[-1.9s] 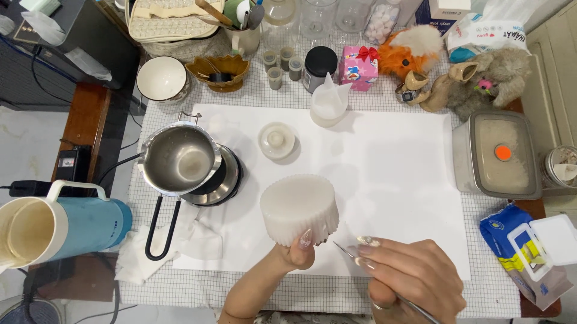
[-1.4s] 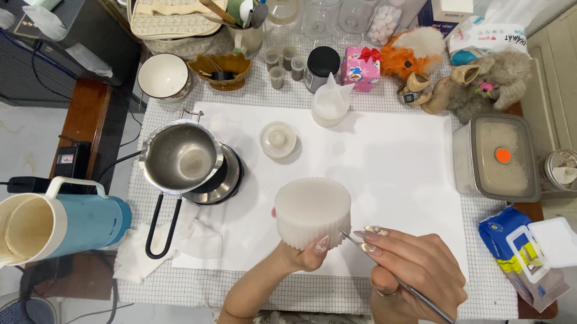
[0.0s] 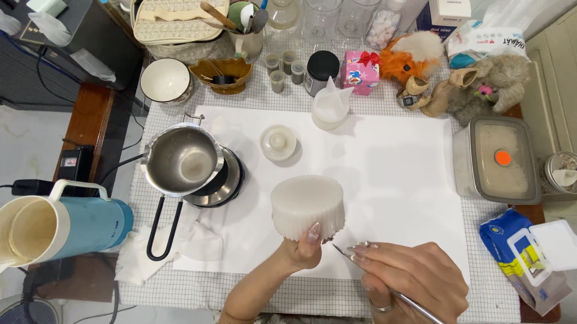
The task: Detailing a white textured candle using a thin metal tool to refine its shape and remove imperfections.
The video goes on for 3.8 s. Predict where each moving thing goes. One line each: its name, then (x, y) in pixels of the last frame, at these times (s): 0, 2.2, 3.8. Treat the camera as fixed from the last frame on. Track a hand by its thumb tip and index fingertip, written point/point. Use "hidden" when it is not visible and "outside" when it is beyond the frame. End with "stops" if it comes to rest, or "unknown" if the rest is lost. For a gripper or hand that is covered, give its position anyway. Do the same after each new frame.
white ribbed candle: (307, 207) (304, 204) (323, 215)
thin metal tool: (389, 286) (411, 284) (417, 282)
left hand: (313, 230)/(314, 227) (317, 230)/(319, 225) (335, 247)/(349, 245)
right hand: (369, 268)/(361, 259) (375, 260)/(362, 251) (381, 281)/(374, 251)

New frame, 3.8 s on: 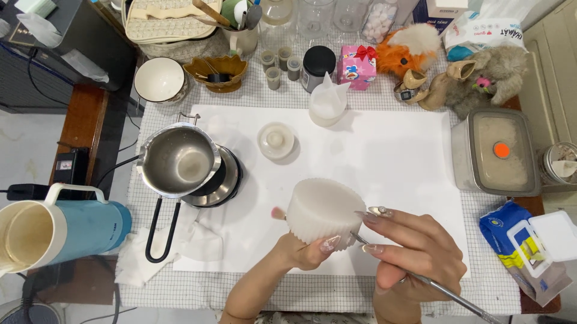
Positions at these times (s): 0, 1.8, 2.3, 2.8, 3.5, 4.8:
white ribbed candle: (325, 212) (328, 214) (329, 215) (316, 199) (363, 151) (306, 179)
thin metal tool: (422, 279) (453, 256) (447, 272) (418, 265) (406, 245) (386, 259)
left hand: (337, 244)/(351, 242) (343, 228)/(351, 223) (345, 253)/(352, 257) (331, 214)/(337, 224) (320, 183)/(342, 189) (314, 218)/(279, 143)
right hand: (385, 279)/(377, 249) (399, 258)/(372, 243) (397, 272)/(371, 253) (372, 246)/(358, 215) (385, 209)/(363, 209) (330, 234)/(361, 223)

